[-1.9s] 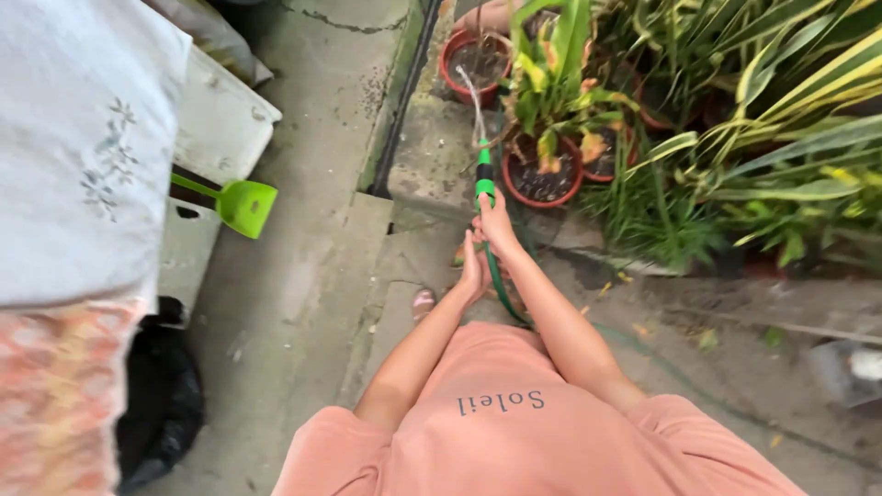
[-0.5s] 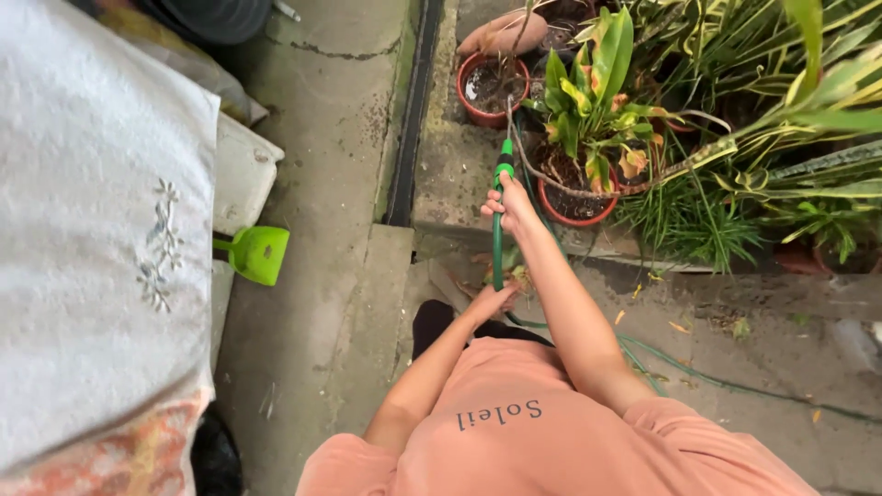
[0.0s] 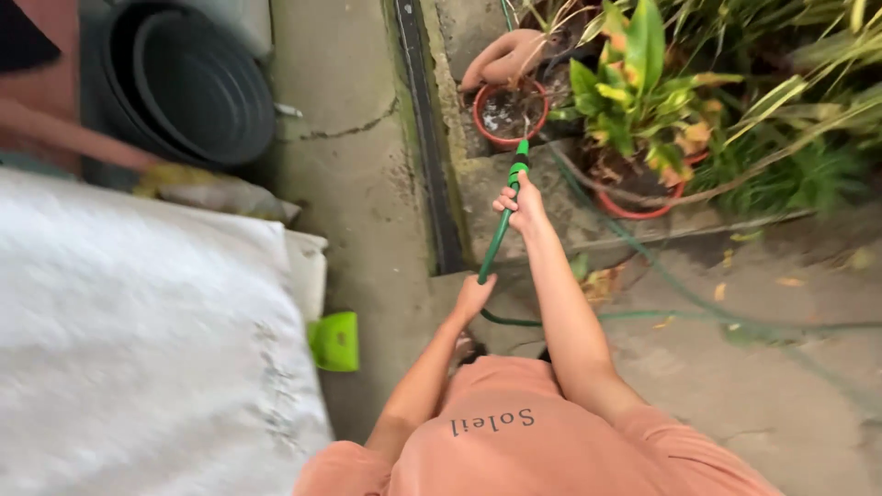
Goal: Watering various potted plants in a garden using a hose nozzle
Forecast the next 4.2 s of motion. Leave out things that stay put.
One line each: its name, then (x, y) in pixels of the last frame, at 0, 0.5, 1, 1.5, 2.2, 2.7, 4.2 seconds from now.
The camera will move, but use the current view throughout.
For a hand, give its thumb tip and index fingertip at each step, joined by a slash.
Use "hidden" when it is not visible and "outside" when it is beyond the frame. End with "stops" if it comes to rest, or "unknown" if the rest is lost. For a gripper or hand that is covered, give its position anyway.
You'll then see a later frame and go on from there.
green garden hose with spray nozzle: (520, 164) (473, 181) (455, 172) (458, 153) (395, 149) (390, 160) (391, 178)
left hand: (496, 275)/(492, 290) (445, 279)/(440, 273) (430, 226)/(434, 239) (428, 175)/(436, 204) (359, 178)/(360, 201) (355, 191)/(355, 214) (360, 203)/(361, 227)
right hand: (523, 172)/(511, 182) (480, 193)/(467, 203) (460, 182)/(449, 192) (464, 171)/(463, 176) (386, 161)/(407, 167) (380, 172)/(402, 179) (389, 192)/(405, 195)

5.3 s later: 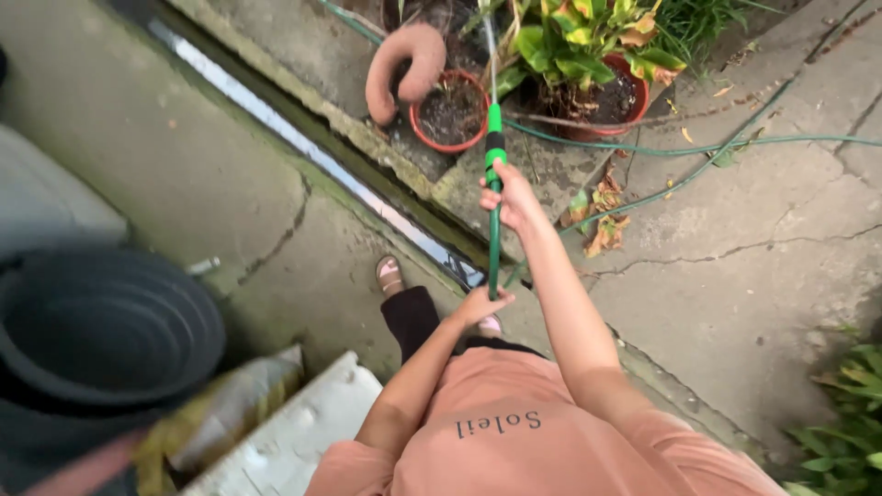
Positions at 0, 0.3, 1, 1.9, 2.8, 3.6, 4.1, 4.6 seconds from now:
green garden hose with spray nozzle: (495, 143) (459, 106) (424, 37) outside outside stops
left hand: (514, 298)/(509, 298) (460, 262)/(455, 275) (391, 190)/(391, 191) outside/(275, 36) (347, 25)/(349, 69) (345, 32)/(350, 76) stops
right hand: (494, 160)/(492, 163) (448, 116)/(450, 119) (415, 47)/(415, 55) outside outside/(377, 7) (360, 0)/(376, 13) (359, 6)/(379, 19) outside/(378, 14)

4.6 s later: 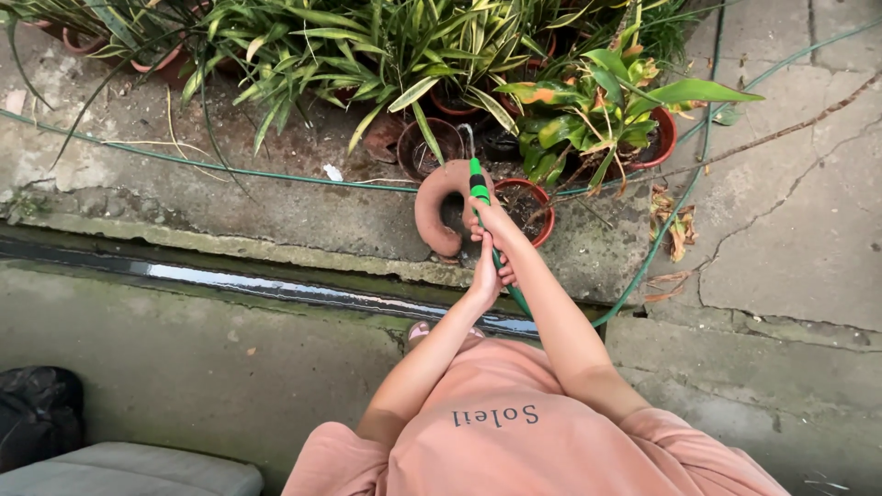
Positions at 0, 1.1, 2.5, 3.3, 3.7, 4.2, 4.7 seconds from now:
green garden hose with spray nozzle: (478, 182) (432, 170) (406, 156) (410, 155) (416, 155) (413, 151) (406, 152)
left hand: (485, 231)/(503, 259) (448, 224)/(472, 251) (424, 219)/(448, 245) stops
right hand: (468, 199)/(481, 195) (423, 196)/(445, 179) (397, 185)/(424, 166) (400, 183)/(428, 164) (405, 183)/(433, 166) (401, 188)/(430, 163) (396, 189)/(424, 163)

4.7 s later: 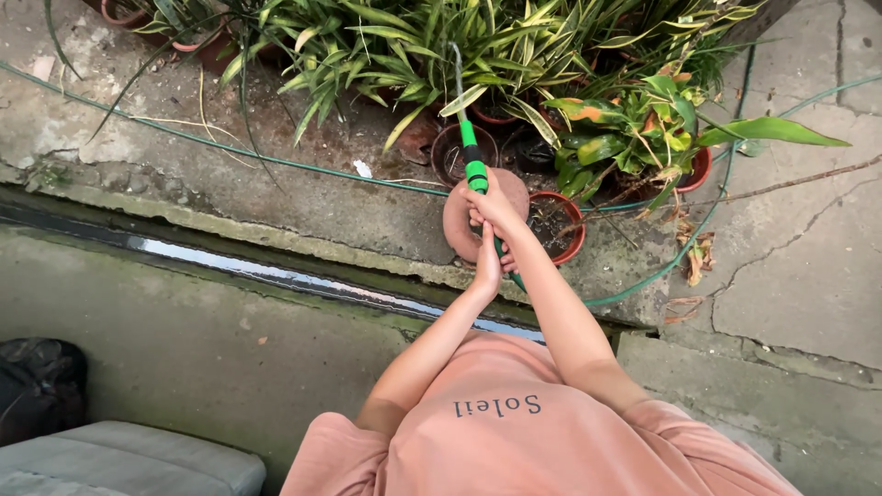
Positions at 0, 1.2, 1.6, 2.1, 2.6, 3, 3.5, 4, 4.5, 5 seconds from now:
green garden hose with spray nozzle: (471, 154) (449, 157) (458, 159) (450, 169) (461, 168) (469, 175) (518, 117) (533, 39) (578, 64) (572, 44)
left hand: (486, 219)/(507, 247) (479, 225)/(502, 249) (480, 225)/(503, 250) (473, 227)/(497, 251) (452, 209)/(474, 213) (436, 59)/(436, 55) (498, 22)/(500, 4) (534, 37)/(549, 55) (571, 75)/(568, 73) (565, 55)/(564, 57)
right hand: (458, 191)/(484, 167) (444, 196)/(464, 163) (451, 195)/(472, 170) (443, 197)/(464, 180) (452, 192)/(472, 177) (473, 213)/(479, 177) (507, 156)/(533, 129) (551, 34)/(565, 15) outside outside

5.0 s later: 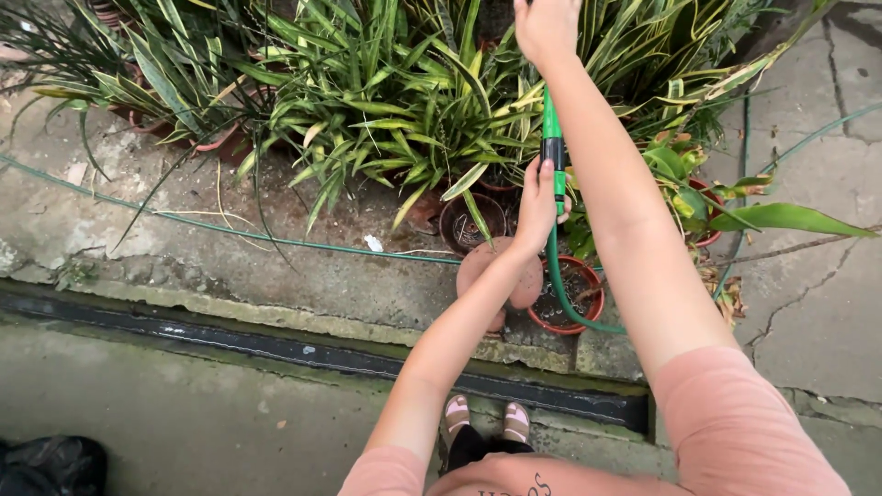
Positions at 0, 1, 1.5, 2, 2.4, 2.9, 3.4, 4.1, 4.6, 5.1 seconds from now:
green garden hose with spray nozzle: (553, 149) (559, 195) (548, 249) (538, 279) (553, 285) (542, 290) (554, 243) (553, 224) (497, 206) (477, 195)
left hand: (546, 162)/(546, 158) (551, 204)/(557, 213) (542, 257)/(545, 265) (534, 305)/(562, 339) (548, 307)/(570, 342) (536, 315)/(565, 348) (554, 288)/(574, 316) (556, 274)/(575, 298) (491, 254)/(507, 278) (465, 244)/(480, 269)
right hand: (505, 3)/outside (546, 179)/(565, 154) (535, 233)/(554, 212) (525, 259)/(540, 244) (531, 272)/(547, 260) (527, 279)/(542, 277) (545, 246)/(561, 231) (548, 222)/(560, 199) (493, 204)/(509, 184) (474, 192)/(493, 175)

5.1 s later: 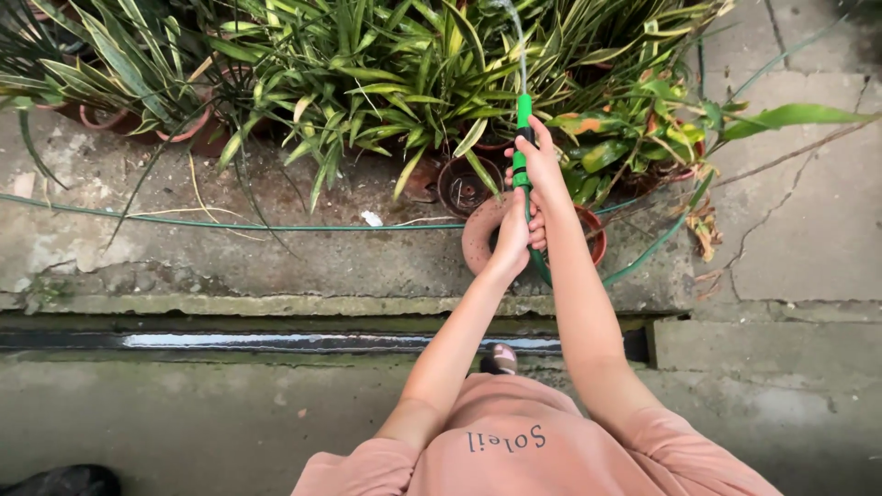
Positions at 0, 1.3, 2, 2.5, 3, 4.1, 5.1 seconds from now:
green garden hose with spray nozzle: (524, 138) (555, 128) (548, 93) (558, 95) (545, 103) (527, 113) (530, 113)
left hand: (519, 186)/(535, 209) (550, 171)/(566, 194) (540, 156)/(558, 179) (546, 149)/(565, 175) (542, 161)/(560, 181) (535, 165)/(554, 172) (533, 171)/(544, 180)
right hand: (519, 136)/(531, 119) (546, 147)/(566, 132) (543, 123)/(565, 87) (548, 124)/(570, 93) (540, 128)/(558, 98) (524, 139)/(539, 110) (530, 129)/(545, 103)

